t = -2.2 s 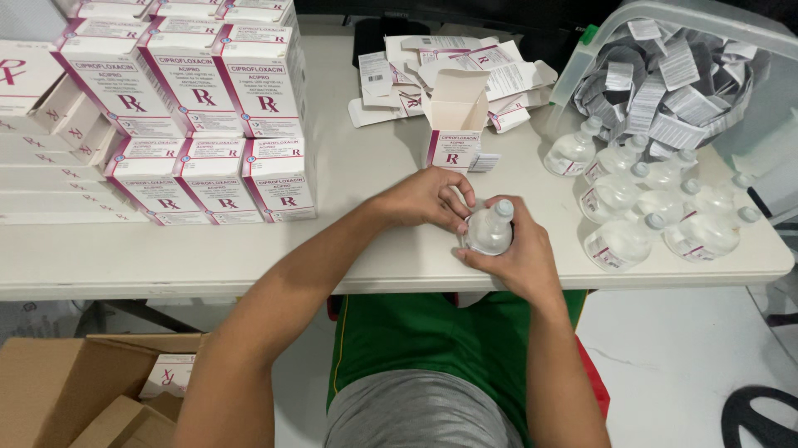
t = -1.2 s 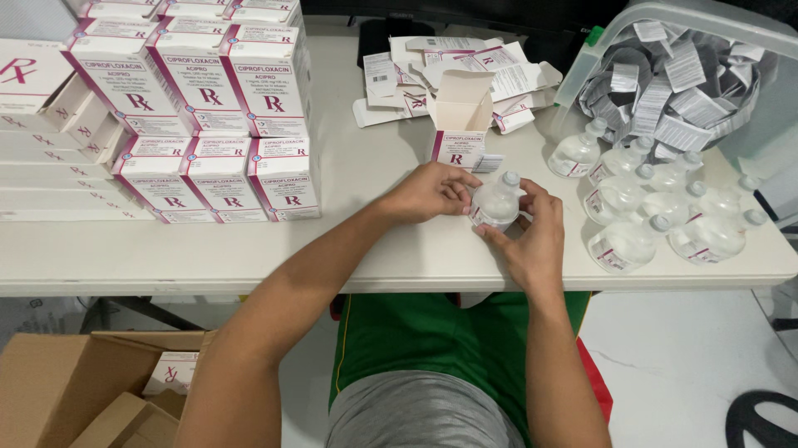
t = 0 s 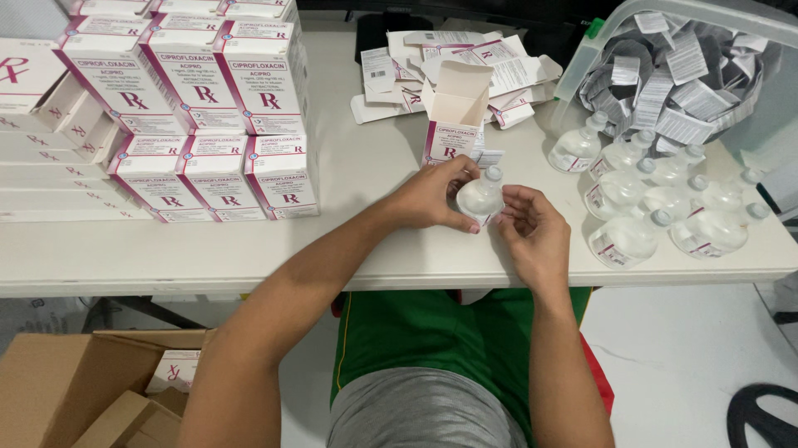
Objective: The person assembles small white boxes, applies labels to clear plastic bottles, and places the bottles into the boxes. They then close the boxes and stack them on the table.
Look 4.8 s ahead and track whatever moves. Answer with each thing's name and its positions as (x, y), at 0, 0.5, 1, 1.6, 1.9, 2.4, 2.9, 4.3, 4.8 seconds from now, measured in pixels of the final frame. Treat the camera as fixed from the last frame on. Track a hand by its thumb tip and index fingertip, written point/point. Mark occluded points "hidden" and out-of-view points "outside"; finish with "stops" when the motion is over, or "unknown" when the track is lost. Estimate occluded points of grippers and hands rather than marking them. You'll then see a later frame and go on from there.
clear plastic bottle: (481, 198) (473, 200) (474, 200) (473, 198) (473, 194) (475, 197) (469, 200) (490, 214) (495, 226)
left hand: (477, 235)/(480, 177) (473, 239)/(486, 190) (474, 234)/(487, 199) (482, 251)/(485, 194) (491, 240)/(482, 186) (487, 247)/(483, 191) (474, 246)/(485, 194) (464, 233)/(471, 201) (467, 231)/(475, 202)
right hand: (498, 219)/(507, 192) (498, 217)/(509, 197) (497, 215)/(516, 205) (477, 236)/(484, 219) (470, 244)/(477, 222) (479, 232)/(484, 220) (487, 227)/(498, 194) (474, 243)/(501, 201) (469, 247)/(488, 203)

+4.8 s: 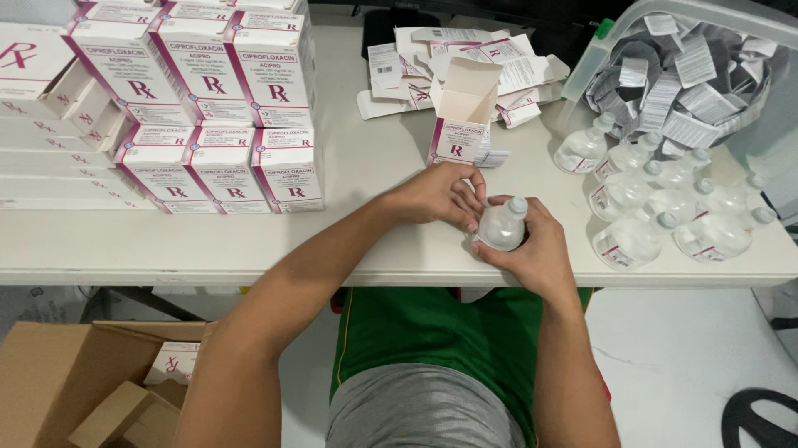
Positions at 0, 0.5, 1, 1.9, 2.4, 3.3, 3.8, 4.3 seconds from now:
clear plastic bottle: (501, 225) (542, 167) (453, 96) (493, 135) (491, 149) (495, 162) (497, 160) (487, 152)
white and magenta Rx box: (460, 128) (462, 131) (462, 149) (462, 189) (464, 200) (465, 205) (466, 205) (464, 198)
left hand: (473, 230)/(481, 202) (471, 150)/(440, 152) (471, 154)/(440, 102) (455, 203)/(469, 161) (457, 211)/(468, 183) (460, 218)/(473, 173) (461, 216)/(476, 171) (458, 211)/(470, 170)
right hand: (475, 247)/(495, 203) (504, 186)/(529, 143) (441, 133)/(442, 78) (498, 182)/(469, 129) (492, 195)/(467, 138) (500, 211)/(463, 169) (499, 209)/(461, 168) (487, 200)/(460, 146)

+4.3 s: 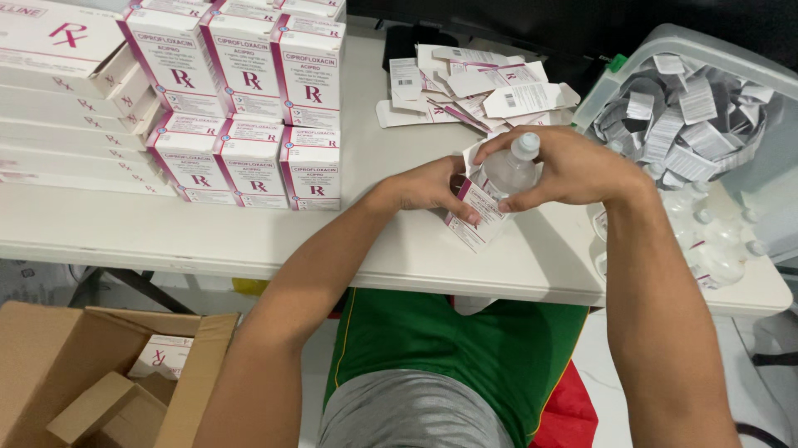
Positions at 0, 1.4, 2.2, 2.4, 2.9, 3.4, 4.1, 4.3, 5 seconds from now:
clear plastic bottle: (510, 169) (496, 178) (497, 184) (498, 179) (500, 164) hidden hidden hidden hidden
white and magenta Rx box: (479, 212) (486, 202) (487, 199) (490, 198) (495, 180) (493, 186) (493, 191) stops
left hand: (474, 223)/(486, 186) (475, 222)/(482, 177) (482, 222)/(477, 168) (480, 221)/(479, 166) (496, 192)/(458, 127) (493, 175)/(485, 163) (495, 182)/(495, 156) (494, 179)/(497, 159) (492, 177)/(494, 163)
right hand: (506, 214)/(484, 162) (504, 170)/(500, 150) (517, 181)/(497, 168) (520, 172)/(514, 163) (584, 140)/(565, 143) (519, 167)/(527, 158) (530, 166)/(523, 162) stops

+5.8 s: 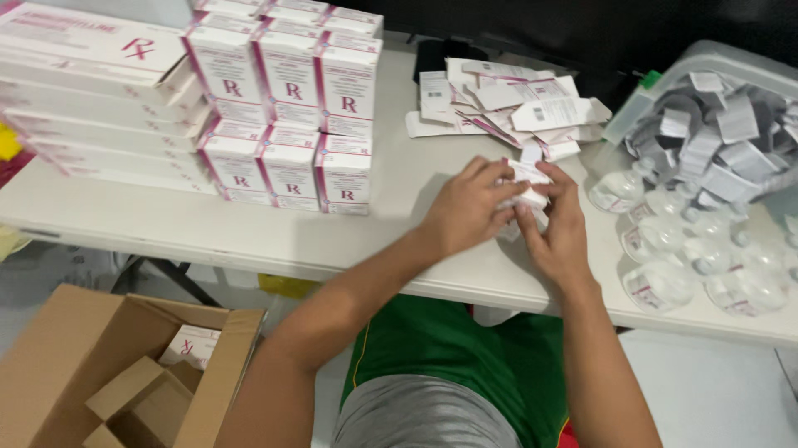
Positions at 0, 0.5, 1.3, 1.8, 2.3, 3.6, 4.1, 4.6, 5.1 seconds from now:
white and magenta Rx box: (524, 193) (400, 186) (207, 77) (228, 77) stops
printed paper label strip: (531, 152) (531, 152) (531, 152) (545, 173) (530, 212) (539, 191) (551, 197) (555, 183) (566, 188)
left hand: (511, 213)/(527, 184) (410, 222)/(409, 194) (277, 98)/(198, 55) (571, 173)/(568, 126) (513, 201)/(518, 180) (520, 204)/(541, 169) (543, 218)/(553, 185) (532, 202)/(532, 186) (521, 177)/(518, 171)
right hand: (526, 202)/(540, 188) (399, 223)/(428, 174) (365, 156)/(385, 87) (532, 213)/(532, 207) (558, 236)/(550, 217) (549, 227)/(551, 213) (554, 224)/(569, 202) (554, 223)/(577, 201) (561, 222)/(590, 200)

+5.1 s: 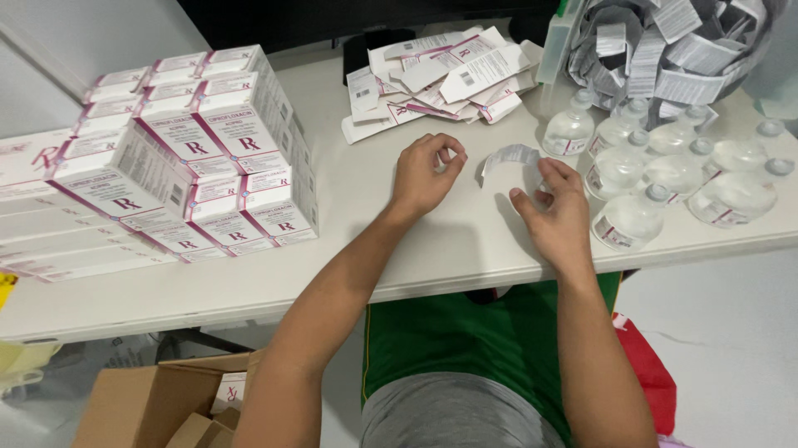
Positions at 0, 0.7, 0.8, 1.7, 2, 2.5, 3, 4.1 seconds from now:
printed paper label strip: (511, 154) (496, 148) stops
white and magenta Rx box: (483, 72) (487, 60) (492, 60) (597, 181) (557, 176) (532, 202) (518, 220) (515, 206)
left hand: (463, 158)/(459, 152) (475, 80)/(473, 74) (475, 79)/(472, 69) (579, 265)/(621, 245) (612, 256)/(642, 224) (533, 197)/(523, 127) (514, 196)/(513, 177) (508, 221)/(516, 155)
right hand: (515, 192)/(541, 159) (513, 187)/(535, 153) (513, 187)/(533, 153) (621, 171)/(573, 133) (601, 183)/(586, 142) (561, 190)/(572, 135) (539, 186)/(527, 174) (577, 175)/(556, 155)

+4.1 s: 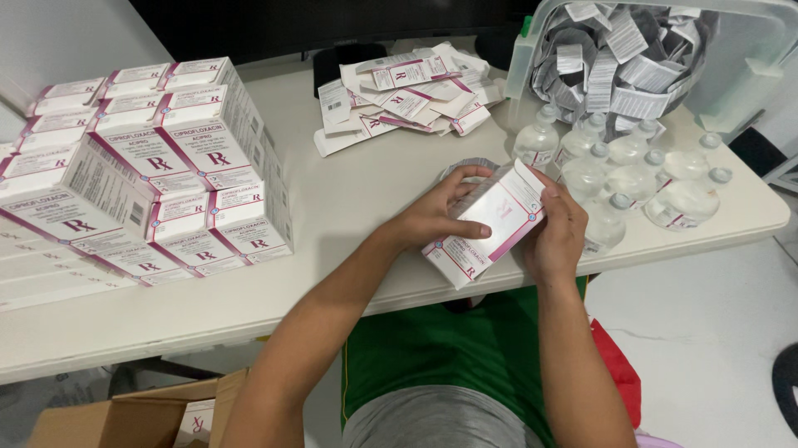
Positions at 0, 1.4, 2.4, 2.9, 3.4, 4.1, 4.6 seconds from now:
white and magenta Rx box: (491, 221) (484, 218) (480, 223) (485, 187) (482, 195) (468, 192) (471, 193)
left hand: (486, 236)/(489, 172) (479, 230)/(486, 171) (478, 224)/(491, 173) (449, 173)/(473, 165) (471, 199)/(471, 152) (434, 177)/(424, 139) (445, 181)/(457, 140)
right hand: (547, 190)/(527, 171) (535, 193)/(522, 176) (521, 198)/(514, 175) (534, 194)/(518, 169) (479, 221)/(490, 189) (475, 220)/(490, 177) (480, 221)/(510, 164)

